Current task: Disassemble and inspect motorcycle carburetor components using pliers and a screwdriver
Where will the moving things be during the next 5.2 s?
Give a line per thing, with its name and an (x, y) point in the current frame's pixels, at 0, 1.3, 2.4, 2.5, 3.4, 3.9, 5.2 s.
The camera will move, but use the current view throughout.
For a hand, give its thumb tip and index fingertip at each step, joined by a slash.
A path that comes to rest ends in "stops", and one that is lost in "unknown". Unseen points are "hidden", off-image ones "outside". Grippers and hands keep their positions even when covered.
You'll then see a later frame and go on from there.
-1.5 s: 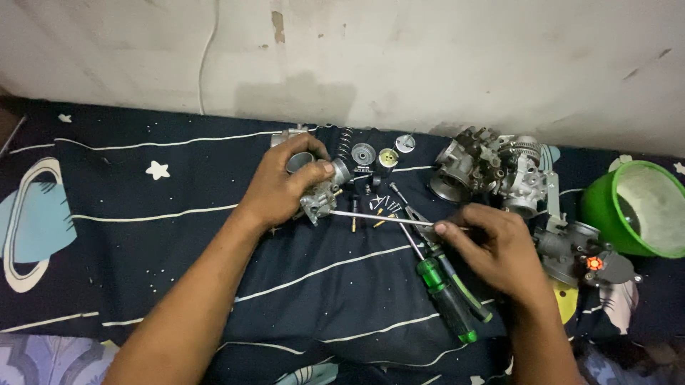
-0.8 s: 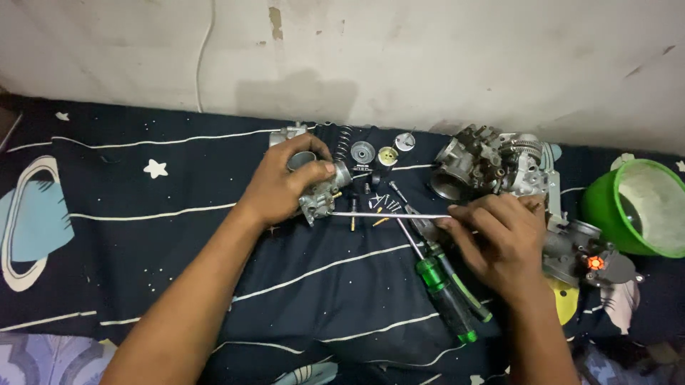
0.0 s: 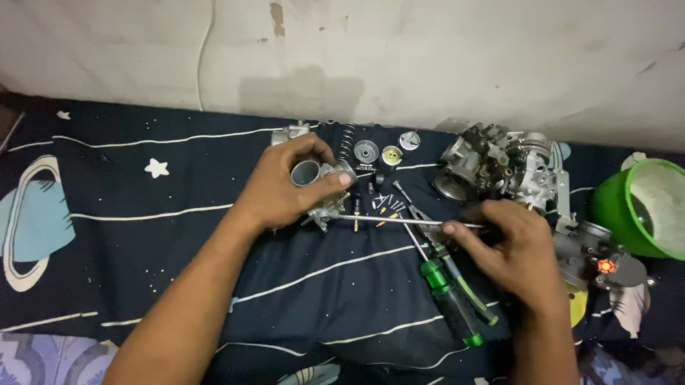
left hand: (346, 181)/(333, 164) (341, 170)/(332, 165) (351, 171)/(333, 159) (354, 173)/(336, 161) (346, 168)/(333, 156) (328, 158)/(324, 159) (331, 153)/(328, 163)
right hand: (447, 226)/(461, 225) (443, 225)/(476, 232) (449, 226)/(464, 232) (447, 226)/(469, 236) (445, 226)/(470, 237) (452, 228)/(467, 236) (453, 227)/(469, 247)

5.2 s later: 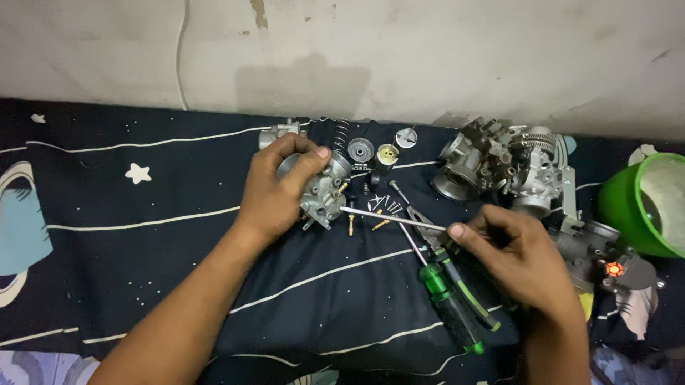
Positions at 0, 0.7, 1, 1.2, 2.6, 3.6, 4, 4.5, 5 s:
silver carburetor body: (319, 189) (318, 189) (318, 190) (319, 191) (319, 200) (325, 204) (326, 206) (328, 208) (334, 211)
long thin metal rod tool: (444, 229) (445, 228) (443, 228) (443, 228) (441, 232) (448, 233) (451, 241) (452, 244) (454, 237)
left hand: (324, 153)/(321, 163) (318, 149)/(316, 166) (320, 150)/(318, 166) (320, 151)/(318, 168) (326, 164)/(326, 175) (338, 172)/(336, 179) (337, 178)/(337, 176) (340, 189)/(342, 179) (347, 189)/(345, 184)
right hand: (454, 229)/(471, 249) (456, 228)/(471, 247) (453, 230)/(474, 250) (452, 230)/(475, 250) (450, 235)/(473, 249) (458, 239)/(488, 251) (457, 246)/(480, 256) (457, 247)/(487, 272) (459, 239)/(486, 252)

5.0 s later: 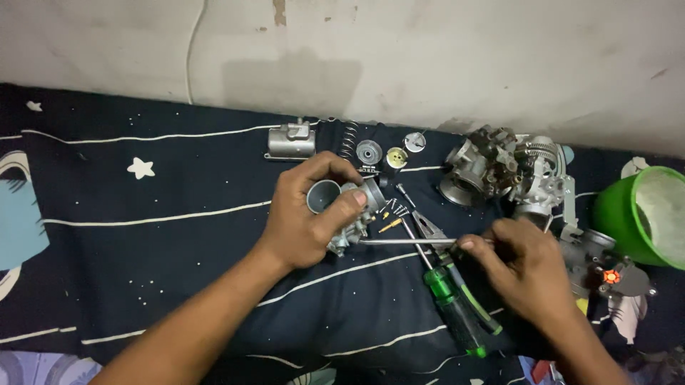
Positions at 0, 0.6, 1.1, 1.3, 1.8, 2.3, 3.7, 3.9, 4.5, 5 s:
silver carburetor body: (347, 214) (344, 215) (347, 220) (342, 212) (349, 212) (344, 212) (347, 218) (341, 214) (346, 212) (327, 194)
long thin metal rod tool: (458, 242) (458, 239) (461, 231) (459, 227) (453, 246) (451, 245) (458, 227) (459, 217) (477, 196) (456, 198)
left hand: (362, 193)/(358, 188) (358, 194)/(357, 187) (364, 198)/(361, 194) (354, 190)/(355, 183) (364, 190)/(368, 178) (358, 191)/(354, 186) (357, 196)/(359, 192) (352, 192)/(354, 186) (362, 192)/(361, 190) (338, 164)/(338, 164)
right hand: (463, 244)/(489, 257) (464, 241)/(492, 255) (469, 233)/(499, 237) (468, 230)/(503, 241) (458, 253)/(475, 246) (453, 247)/(471, 266) (465, 235)/(499, 230) (465, 225)/(501, 206) (454, 213)/(512, 190) (461, 212)/(495, 194)

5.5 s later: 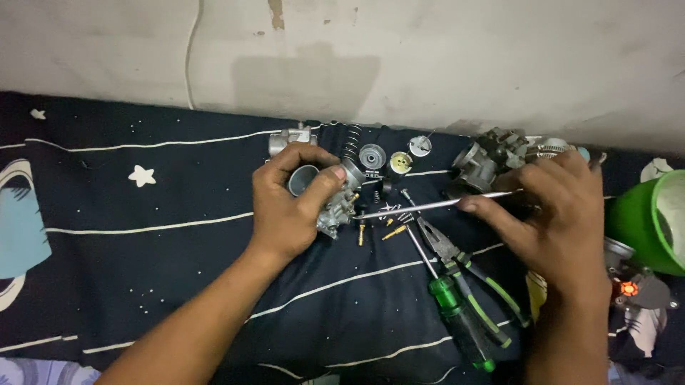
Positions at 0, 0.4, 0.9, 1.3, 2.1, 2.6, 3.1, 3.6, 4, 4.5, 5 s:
silver carburetor body: (330, 199) (330, 200) (330, 200) (333, 203) (334, 205) (336, 208) (339, 209) (337, 214) (336, 199) (343, 196) (342, 200)
long thin metal rod tool: (464, 200) (461, 204) (461, 202) (460, 205) (459, 207) (459, 207) (470, 214) (474, 214) (474, 202) (470, 201) (476, 206)
left hand: (339, 171)/(336, 169) (339, 170)/(337, 171) (341, 171)/(338, 169) (345, 176)/(342, 173) (349, 179)/(345, 176) (356, 187)/(351, 186) (362, 189)/(355, 191) (353, 186)/(351, 181) (340, 173)/(348, 153) (371, 197)/(351, 173) (374, 209)/(364, 166)
right hand: (463, 208)/(511, 203) (458, 209)/(504, 203) (460, 210)/(504, 198) (458, 212)/(503, 202) (456, 216)/(502, 205) (449, 216)/(498, 201) (449, 224)/(488, 206) (462, 218)/(503, 203) (466, 206)/(504, 197) (466, 206)/(505, 195) (460, 223)/(506, 204)

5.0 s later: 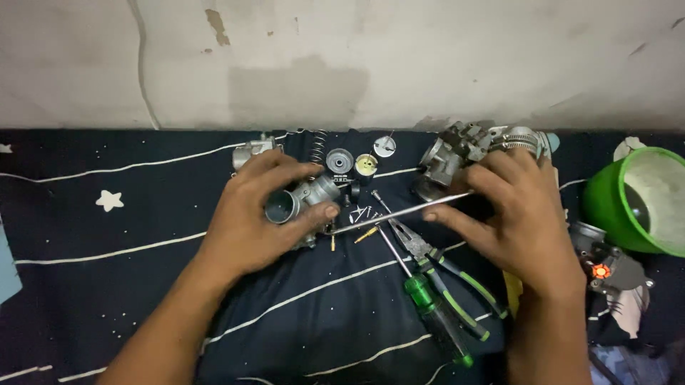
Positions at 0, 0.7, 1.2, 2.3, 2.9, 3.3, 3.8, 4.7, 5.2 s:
silver carburetor body: (304, 205) (306, 206) (303, 200) (314, 192) (311, 186) (311, 195) (307, 211) (306, 206) (314, 196)
long thin metal rod tool: (441, 200) (446, 203) (449, 195) (456, 186) (454, 180) (457, 185) (448, 196) (452, 194) (462, 181)
left hand: (335, 212)/(323, 169) (319, 222)/(321, 179) (320, 209)/(316, 164) (321, 211)/(314, 167) (323, 203)/(306, 165) (318, 212)/(316, 169) (310, 231)/(325, 173) (314, 220)/(315, 167) (335, 220)/(309, 175)
right hand: (426, 218)/(469, 195) (434, 218)/(476, 200) (444, 203)/(486, 193) (455, 186)/(505, 196) (455, 180)/(503, 193) (456, 187)/(501, 196) (440, 206)/(480, 193) (443, 204)/(477, 190) (462, 180)/(495, 191)

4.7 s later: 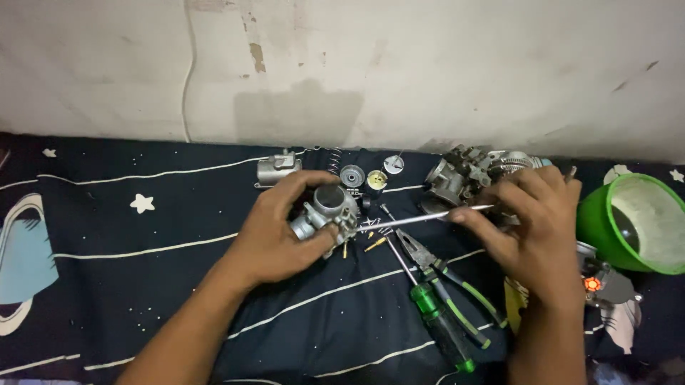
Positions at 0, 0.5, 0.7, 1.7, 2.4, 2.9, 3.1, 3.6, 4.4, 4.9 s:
silver carburetor body: (326, 216) (335, 207) (336, 208) (344, 212) (342, 211) (340, 213) (340, 213) (342, 216) (345, 222) (340, 227)
long thin metal rod tool: (458, 212) (467, 200) (466, 200) (459, 205) (454, 208) (450, 212) (451, 214) (457, 210) (464, 211) (467, 210)
left hand: (333, 229)/(336, 182) (352, 230)/(331, 188) (357, 239)/(329, 197) (372, 244)/(329, 212) (370, 241)/(325, 211) (372, 232)/(329, 216) (373, 231)/(333, 218) (375, 237)/(335, 210) (380, 240)/(351, 199) (359, 233)/(355, 198)
right hand: (450, 221)/(481, 208) (467, 199)/(497, 210) (466, 198)/(494, 211) (462, 204)/(482, 221) (459, 204)/(481, 230) (457, 210)/(474, 210) (456, 214)/(480, 246) (461, 212)/(489, 230) (468, 214)/(509, 235) (469, 215)/(512, 225)

